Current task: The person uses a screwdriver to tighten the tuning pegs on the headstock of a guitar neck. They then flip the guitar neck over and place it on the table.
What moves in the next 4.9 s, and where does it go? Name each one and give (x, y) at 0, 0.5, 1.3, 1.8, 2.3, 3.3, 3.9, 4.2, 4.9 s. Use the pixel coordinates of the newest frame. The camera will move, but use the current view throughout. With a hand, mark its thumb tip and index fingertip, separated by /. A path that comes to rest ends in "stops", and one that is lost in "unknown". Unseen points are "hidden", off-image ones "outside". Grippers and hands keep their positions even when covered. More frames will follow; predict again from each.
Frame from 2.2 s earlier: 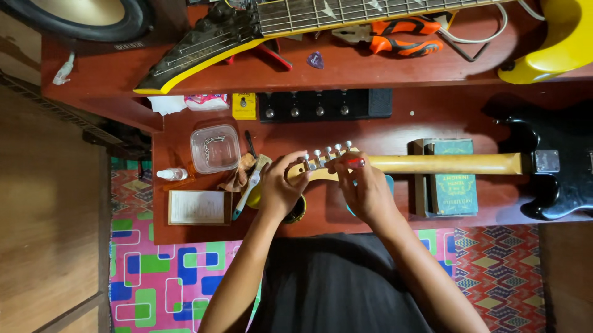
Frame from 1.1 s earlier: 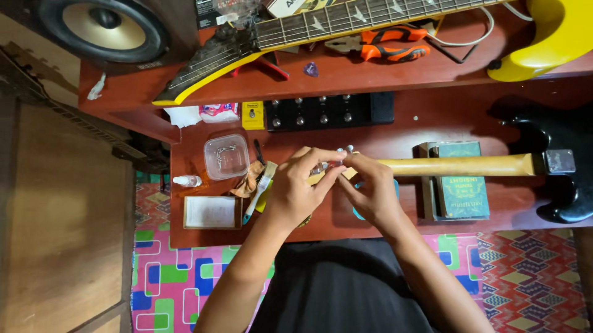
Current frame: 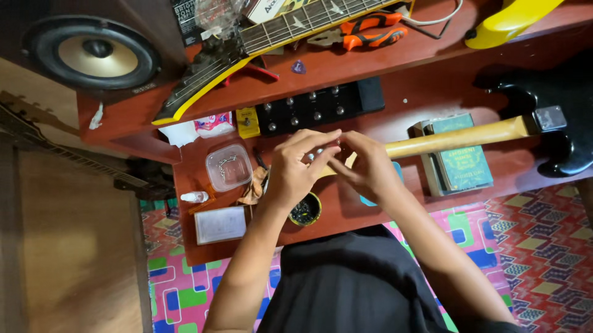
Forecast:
small red-handled screwdriver: (335, 144) (339, 148) (340, 143) (339, 148) (339, 147) (285, 133) (316, 172) (307, 173) (324, 222)
chrome tuning peg: hidden hidden hidden hidden hidden (380, 194) (380, 194) (373, 195) (350, 200)
left hand: (340, 148)/(344, 135) (342, 152)/(346, 141) (352, 144)/(348, 132) (351, 146)/(352, 134) (343, 152)/(345, 139) (284, 138)/(290, 116) (325, 170)/(323, 164) (318, 164)/(313, 154) (351, 198)/(345, 185)
right hand: (330, 158)/(335, 153) (337, 156)/(348, 156) (335, 154)/(342, 154) (341, 156)/(343, 149) (335, 162)/(339, 154) (369, 160)/(372, 145) (388, 192)/(386, 193) (380, 196)/(384, 198) (354, 194)/(349, 191)

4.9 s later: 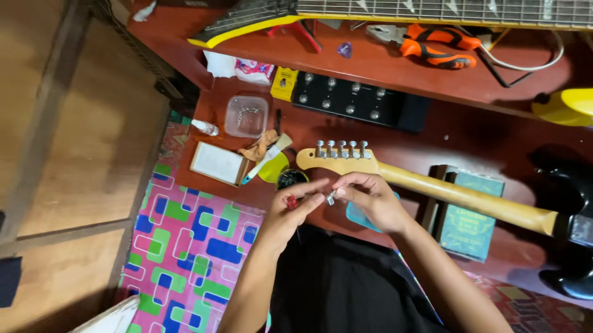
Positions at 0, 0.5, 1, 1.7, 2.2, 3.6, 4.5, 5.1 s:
small red-handled screwdriver: (292, 203) (276, 141) (287, 134) (293, 138) (288, 141) (280, 148) (342, 221) (344, 222)
chrome tuning peg: (331, 197) (316, 156) (309, 153) (307, 144) hidden (310, 147) stops
left hand: (327, 194)/(330, 180) (311, 142)/(311, 136) (310, 140)/(315, 137) (313, 139)/(315, 136) (308, 138)/(310, 136) (307, 136)/(296, 118) (346, 218)/(353, 213) (348, 218)/(355, 214)
right hand: (337, 193)/(334, 188) (320, 163)/(318, 153) (308, 162)/(312, 156) (327, 169)/(331, 170) (376, 215)/(377, 223) (390, 201)/(390, 195) (387, 214)/(386, 216) (384, 200)/(384, 201)

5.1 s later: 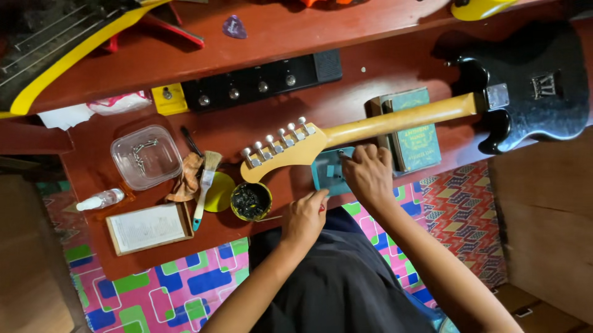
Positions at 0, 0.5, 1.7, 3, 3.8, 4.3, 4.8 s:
left hand: (324, 202)/(328, 193) (325, 199)/(329, 192) (326, 203)/(329, 202) (331, 200)/(334, 192) (326, 205)/(330, 201) (329, 212)/(332, 213) (346, 191)/(346, 186)
right hand: (345, 165)/(346, 166) (341, 164)/(343, 166) (347, 163)/(343, 170) (348, 162)/(347, 159) (348, 160)/(341, 168) (346, 182)/(344, 179) (357, 192)/(353, 189)

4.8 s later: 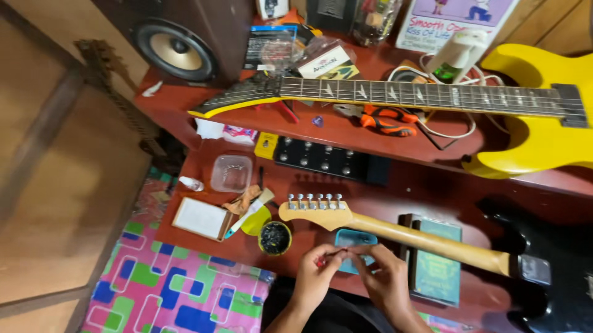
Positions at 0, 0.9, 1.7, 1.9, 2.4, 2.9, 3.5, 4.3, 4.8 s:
small red-handled screwdriver: (322, 263) (273, 228) (272, 214) (274, 216) (275, 216) (275, 215) (276, 212) stops
left hand: (344, 253)/(347, 252) (297, 226)/(297, 215) (282, 207)/(289, 199) (279, 214)/(293, 202) (283, 211)/(293, 203) (285, 210)/(293, 204) (286, 208)/(294, 201) stops
right hand: (352, 257)/(349, 252) (302, 228)/(312, 237) (299, 217)/(302, 218) (298, 216)/(300, 222) (298, 216)/(304, 219) (293, 214)/(299, 211) (299, 215)/(298, 210) (299, 212)/(295, 209) (298, 212)/(293, 208)

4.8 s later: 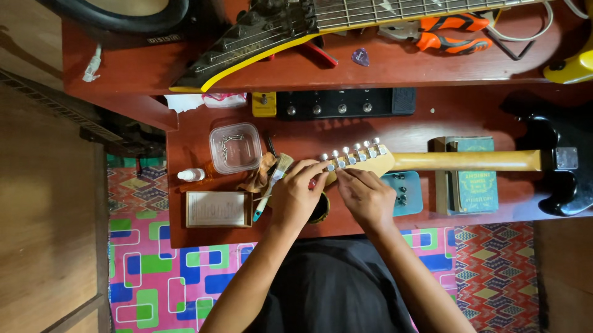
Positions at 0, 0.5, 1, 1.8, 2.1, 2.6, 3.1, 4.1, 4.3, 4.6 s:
small red-handled screwdriver: (311, 185) (311, 184) (311, 184) (373, 191) (405, 195) (398, 165) stops
left hand: (327, 173)/(329, 165) (324, 174)/(329, 166) (326, 174)/(330, 165) (348, 198)/(358, 182) (342, 179)/(327, 150) (336, 178)/(324, 151) stops
right hand: (344, 177)/(337, 174) (332, 178)/(346, 181) (337, 176)/(341, 177) (331, 245)/(339, 237) (392, 203)/(373, 199) (387, 163)/(382, 164) stops

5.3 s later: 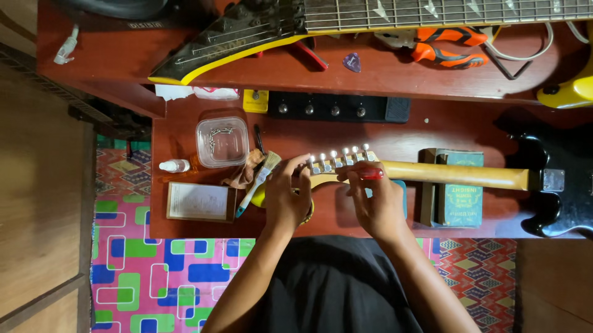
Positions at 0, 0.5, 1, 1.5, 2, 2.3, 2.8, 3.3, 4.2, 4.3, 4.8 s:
small red-handled screwdriver: (367, 173) (356, 174) (359, 173) (349, 171) (357, 174) (342, 172) (352, 164) (351, 166) (343, 175) (340, 174) (348, 170)
left hand: (305, 172)/(311, 156) (367, 181)/(371, 167) (362, 180)/(375, 163) (364, 182)/(371, 166) (365, 185)/(374, 175) (356, 177)/(357, 166) (343, 181)/(348, 163) (344, 176)/(352, 175) (341, 184)/(341, 174) (341, 182)/(347, 169) (340, 182)/(348, 173)
right hand: (352, 174)/(351, 168) (354, 184)/(351, 172) (350, 175)/(357, 174) (345, 172)/(356, 168) (350, 173)/(360, 167) (352, 180)/(347, 172) (330, 168)/(366, 170) (340, 169)/(364, 163) (336, 181)/(360, 178) (342, 180)/(356, 169) (349, 184)/(359, 165)

